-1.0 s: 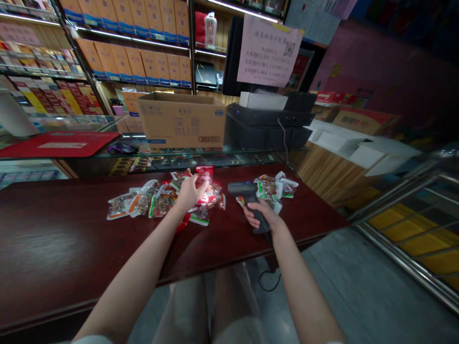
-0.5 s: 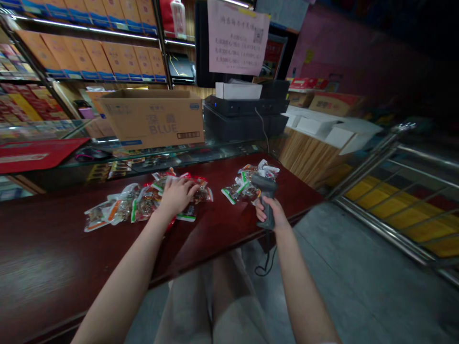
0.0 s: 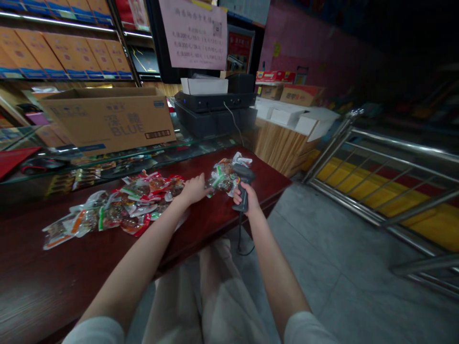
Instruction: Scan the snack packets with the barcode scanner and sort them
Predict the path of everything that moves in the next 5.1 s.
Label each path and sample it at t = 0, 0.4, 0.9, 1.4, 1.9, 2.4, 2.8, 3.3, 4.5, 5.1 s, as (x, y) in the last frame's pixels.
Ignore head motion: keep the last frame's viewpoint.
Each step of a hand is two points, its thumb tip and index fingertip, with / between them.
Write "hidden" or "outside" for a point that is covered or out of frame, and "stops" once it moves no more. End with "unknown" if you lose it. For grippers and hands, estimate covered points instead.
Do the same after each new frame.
black handheld barcode scanner: (244, 182) (238, 184) (231, 187) (232, 186) (246, 180) (251, 179) (249, 180) (236, 181) (234, 184) (247, 182)
clear snack packet with green stripe: (214, 185) (197, 173) (196, 172) (192, 176) (178, 182) (175, 188) (175, 188) (175, 188) (175, 188) hidden
clear snack packet with green stripe: hidden (222, 188) (222, 188) (222, 188) (222, 188) (222, 188) (221, 190) (211, 186) (206, 175) (182, 184)
left hand: (209, 188)/(204, 177) (200, 178)/(194, 171) (193, 170)/(194, 166) (190, 175)/(191, 172) (195, 186)/(192, 184) (219, 191)/(215, 178) (215, 194)/(215, 185) (204, 187)/(209, 177) (208, 181)/(203, 163) (185, 178)/(186, 172)
right hand: (240, 183)/(240, 186) (233, 187)/(233, 188) (228, 192)/(226, 193) (230, 192)/(225, 190) (244, 183)/(240, 181) (249, 180)/(245, 179) (246, 182)/(243, 180) (234, 185)/(232, 183) (232, 191)/(228, 191) (244, 186)/(239, 183)

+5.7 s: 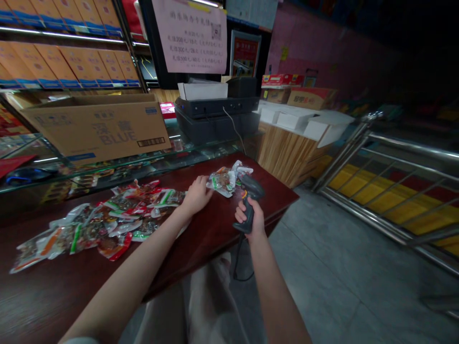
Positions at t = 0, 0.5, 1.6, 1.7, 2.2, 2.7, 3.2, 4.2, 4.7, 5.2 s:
black handheld barcode scanner: (250, 196) (248, 194) (223, 202) (230, 199) (257, 191) (258, 192) (258, 190) (226, 210) (248, 199) (255, 195)
clear snack packet with green stripe: (219, 184) (218, 177) (196, 185) (192, 185) (173, 195) (165, 198) (165, 198) hidden hidden hidden
clear packet of brown snack: hidden hidden hidden hidden (220, 174) (220, 174) (221, 173) (198, 193) (161, 207) hidden
left hand: (212, 189)/(210, 178) (217, 185)/(212, 180) (193, 194)/(193, 179) (190, 192)/(188, 177) (178, 194)/(181, 184) (189, 216)/(192, 208) (220, 180)/(218, 170) (207, 199)/(201, 183) (166, 212)/(157, 199) (187, 217)/(181, 207)
right hand: (247, 198)/(243, 196) (245, 196)/(242, 195) (217, 210)/(216, 205) (224, 206)/(225, 203) (253, 193)/(250, 191) (254, 193)/(251, 191) (253, 191)/(252, 191) (217, 220)/(219, 215) (241, 204)/(242, 200) (249, 198)/(249, 197)

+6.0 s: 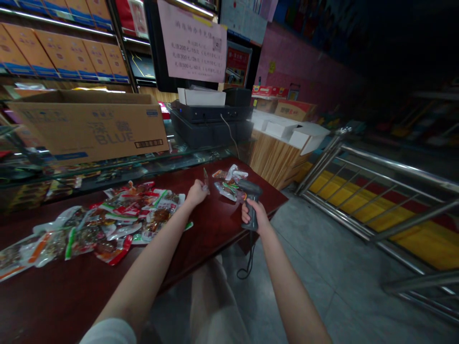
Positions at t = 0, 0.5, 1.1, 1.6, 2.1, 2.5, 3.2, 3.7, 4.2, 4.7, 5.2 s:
black handheld barcode scanner: (251, 197) (230, 204) (230, 204) (254, 192) (256, 192) (255, 193) (247, 194) (232, 197) (224, 203) (222, 203) (228, 201)
clear snack packet with green stripe: (206, 182) (195, 187) (188, 186) (170, 197) (161, 197) (161, 197) (161, 197) (161, 197) (161, 197) (161, 197) hidden
clear snack packet with green stripe: hidden hidden hidden (229, 192) (229, 192) (228, 192) (197, 197) (192, 200) (188, 199) (189, 198) (166, 192)
left hand: (208, 192)/(205, 186) (192, 200)/(187, 192) (180, 197)/(178, 187) (179, 202)/(180, 195) (223, 190)/(217, 189) (228, 187)/(224, 185) (198, 192)/(196, 187) (189, 193)/(189, 190) (185, 188)/(187, 197) (183, 189)/(184, 202) (161, 190)/(157, 183)
right hand: (246, 199)/(245, 199) (224, 209)/(222, 205) (225, 210)/(222, 205) (250, 194)/(248, 192) (251, 194)/(249, 193) (251, 193)/(249, 193) (242, 197)/(240, 195) (227, 202)/(224, 200) (221, 206)/(216, 205) (218, 208)/(216, 209) (224, 205)/(221, 202)

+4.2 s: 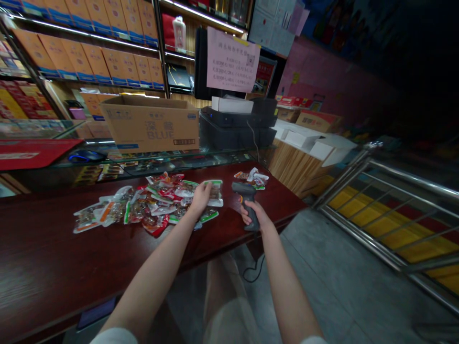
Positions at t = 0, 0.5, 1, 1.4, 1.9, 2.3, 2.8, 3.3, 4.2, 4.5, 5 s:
black handheld barcode scanner: (247, 199) (245, 199) (251, 198) (253, 197) (280, 189) (276, 188) (276, 189) (277, 189) (276, 189) (263, 195) (258, 198)
clear snack packet with green stripe: (214, 192) (215, 192) (196, 183) (190, 186) (191, 187) (191, 187) (191, 187) (191, 187) hidden hidden hidden
clear snack packet with orange stripe: (241, 176) (241, 176) (241, 176) (241, 176) (241, 176) (243, 175) (243, 179) (246, 181) (241, 175) (238, 174) (227, 177)
left hand: (213, 182)/(213, 190) (211, 183)/(211, 194) (195, 180)/(191, 175) (203, 195)/(203, 189) (244, 181)/(242, 173) (248, 177)/(235, 173) (252, 182)/(242, 178) (250, 185)/(242, 180) (242, 177)/(241, 176) (237, 170)/(238, 174) (227, 175)/(227, 178)
right hand: (244, 201)/(239, 200) (242, 202)/(239, 203) (248, 201)/(244, 198) (250, 199)/(246, 197) (278, 188)/(276, 189) (274, 188)/(273, 191) (274, 188)/(272, 191) (274, 188)/(273, 191) (271, 189)/(270, 191) (259, 196)/(257, 195) (255, 199)/(251, 199)

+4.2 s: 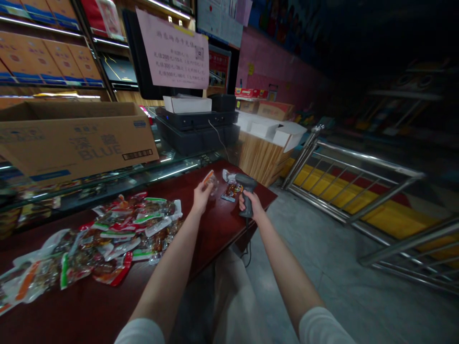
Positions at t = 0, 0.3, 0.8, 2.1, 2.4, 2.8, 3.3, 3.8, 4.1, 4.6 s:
black handheld barcode scanner: (247, 189) (236, 199) (231, 204) (236, 203) (247, 200) stops
clear snack packet with orange stripe: (210, 183) (207, 183) (195, 189) (157, 206) (163, 205) stops
clear packet of reddish-brown snack: (232, 191) (232, 191) (232, 191) (232, 191) (232, 191) (229, 189) (224, 178) (222, 182) (221, 184) (218, 182)
left hand: (212, 183)/(212, 181) (205, 178)/(208, 180) (195, 185)/(197, 186) (174, 209)/(166, 205) (219, 194)/(214, 188) (230, 195)/(225, 189) (226, 182)/(220, 176) (220, 182)/(221, 177) (224, 186)/(223, 182) (220, 185)/(219, 180)
right hand: (242, 191)/(242, 192) (232, 201)/(230, 200) (228, 207)/(224, 206) (232, 206)/(230, 205) (243, 202)/(242, 201) (247, 199)/(246, 199) stops

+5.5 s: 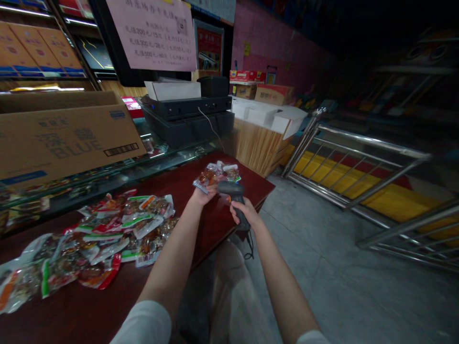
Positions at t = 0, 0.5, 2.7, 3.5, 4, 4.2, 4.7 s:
black handheld barcode scanner: (235, 197) (233, 197) (247, 193) (230, 198) (233, 197) (238, 194) (242, 181)
clear packet of reddish-brown snack: (207, 179) hidden (155, 205) (155, 205) (155, 205) hidden hidden
white-edged clear snack packet: (227, 168) (227, 168) (218, 168) (205, 182) (206, 187) (183, 185) (168, 185)
right hand: (231, 201)/(229, 200) (230, 203)/(228, 203) (244, 193)/(241, 192) (226, 205)/(225, 202) (229, 203)/(229, 201) (233, 198)/(231, 197) (240, 184)/(239, 184)

